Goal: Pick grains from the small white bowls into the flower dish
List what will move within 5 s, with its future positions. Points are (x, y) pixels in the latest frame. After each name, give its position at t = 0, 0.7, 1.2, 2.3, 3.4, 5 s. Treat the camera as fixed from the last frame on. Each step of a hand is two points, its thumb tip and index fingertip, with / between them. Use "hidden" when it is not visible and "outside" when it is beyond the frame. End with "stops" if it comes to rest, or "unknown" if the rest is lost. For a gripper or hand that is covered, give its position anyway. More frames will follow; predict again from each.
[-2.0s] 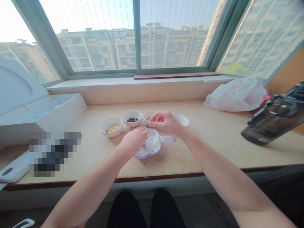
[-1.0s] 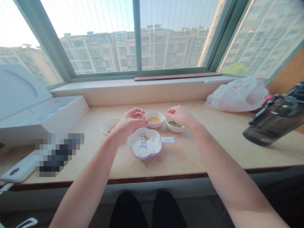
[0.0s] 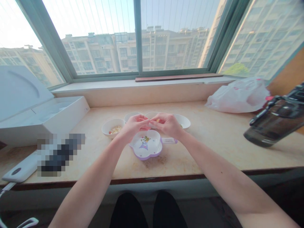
green mung bean: (149, 124) (173, 118) (172, 120) hidden hidden hidden
left hand: (151, 123)/(148, 123) (140, 137)/(145, 141) (141, 138)/(145, 144) (149, 127)/(144, 123) (152, 123)/(146, 120) unknown
right hand: (151, 122)/(150, 124) (174, 120)/(173, 121) (173, 122)/(174, 122) (162, 113)/(162, 115) (150, 124)/(147, 124) (171, 116)/(168, 116)

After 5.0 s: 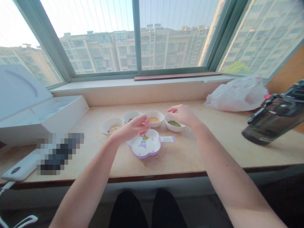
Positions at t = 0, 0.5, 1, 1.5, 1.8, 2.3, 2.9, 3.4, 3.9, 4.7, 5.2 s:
green mung bean: hidden (149, 122) (149, 124) (148, 124) (153, 118) (152, 119) (162, 110) hidden hidden hidden hidden
green mung bean: hidden hidden hidden hidden hidden hidden hidden (150, 121) (151, 122) (163, 114) (170, 118)
right hand: (170, 114)/(167, 115) (151, 123)/(149, 119) (148, 125)/(147, 125) (149, 123)/(149, 124) (152, 119)/(151, 120) (151, 120)/(152, 121) (162, 110)/(164, 113) (170, 119)/(171, 120) (149, 124)/(149, 122) (163, 114)/(164, 116) (172, 120)/(171, 122)

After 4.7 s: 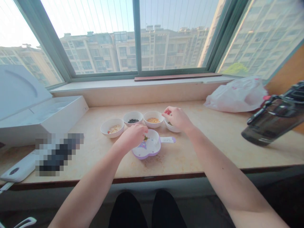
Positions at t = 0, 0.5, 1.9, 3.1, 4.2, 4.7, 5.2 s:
green mung bean: (162, 114) (170, 118) hidden hidden hidden hidden hidden
green mung bean: hidden hidden (148, 121) (165, 113) hidden hidden hidden
left hand: (141, 134)/(146, 137) (141, 135)/(145, 140) (150, 123)/(144, 115) (140, 135)/(145, 140) (142, 131)/(145, 133) (151, 120)/(143, 119) (153, 123)/(146, 121)
right hand: (163, 114)/(164, 116) (172, 121)/(171, 122) (150, 123)/(149, 120) (165, 113)/(166, 115) (167, 117)/(168, 118) (153, 118)/(153, 117) (148, 124)/(147, 123)

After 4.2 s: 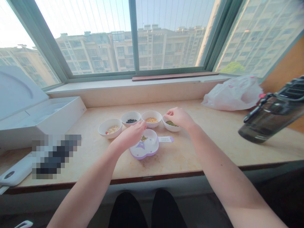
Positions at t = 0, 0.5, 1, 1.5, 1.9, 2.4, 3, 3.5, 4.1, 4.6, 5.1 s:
green mung bean: hidden (144, 118) (146, 123) (146, 124) (145, 123) (159, 113) hidden hidden hidden hidden hidden
green mung bean: hidden hidden hidden hidden hidden hidden hidden (146, 121) (147, 123) (159, 112) (169, 116)
left hand: (140, 131)/(143, 133) (149, 120)/(141, 119) (151, 123)/(144, 121) (141, 131)/(142, 134) (140, 135)/(142, 140) (139, 137)/(143, 141) (140, 136)/(143, 137) (149, 123)/(141, 119) (150, 123)/(144, 120) (142, 132)/(146, 136) unknown
right hand: (165, 116)/(167, 118) (151, 118)/(151, 117) (146, 124)/(145, 123) (147, 124)/(147, 124) (147, 124)/(148, 124) (161, 114)/(160, 116) (174, 117)/(169, 113) (155, 114)/(153, 115) (146, 123)/(145, 123) (160, 113)/(158, 115) (171, 118)/(169, 118)

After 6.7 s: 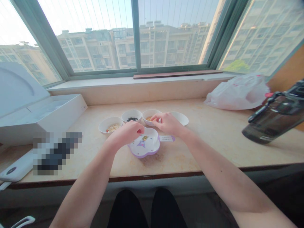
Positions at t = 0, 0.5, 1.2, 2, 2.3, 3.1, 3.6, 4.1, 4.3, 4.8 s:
green mung bean: hidden hidden (135, 138) (173, 114) (170, 113) hidden hidden hidden hidden hidden
left hand: (138, 132)/(138, 137) (132, 115)/(136, 113) (132, 116)/(136, 114) (134, 133)/(135, 135) (128, 139)/(129, 143) (131, 141)/(132, 143) (134, 141)/(134, 142) (137, 140)/(137, 144) (132, 137)/(133, 142) (132, 141)/(131, 145)
right hand: (152, 123)/(150, 124) (136, 142)/(138, 144) (137, 137)/(139, 139) (172, 117)/(174, 118) (171, 117)/(170, 119) (167, 119)/(166, 119) stops

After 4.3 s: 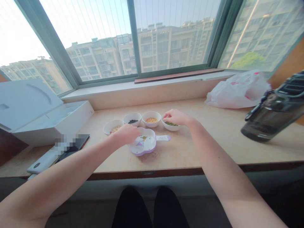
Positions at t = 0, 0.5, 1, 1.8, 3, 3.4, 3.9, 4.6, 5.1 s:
green mung bean: hidden hidden (140, 136) (145, 124) (170, 113) hidden hidden hidden hidden
green mung bean: hidden hidden hidden hidden hidden hidden (140, 120) (146, 123) (165, 115)
left hand: (133, 138)/(133, 142) (133, 141)/(132, 144) (137, 139)/(137, 142) (147, 125)/(144, 126) (142, 136)/(142, 142) (143, 134)/(148, 136) (139, 120)/(138, 111) (147, 123)/(145, 118) (142, 137)/(145, 140)
right hand: (164, 120)/(163, 121) (164, 120)/(163, 122) (164, 120)/(163, 121) (147, 123)/(146, 119) (170, 115)/(172, 116) (168, 115)/(170, 116) (154, 116)/(155, 119) (144, 124)/(146, 124) (167, 116)/(168, 118)

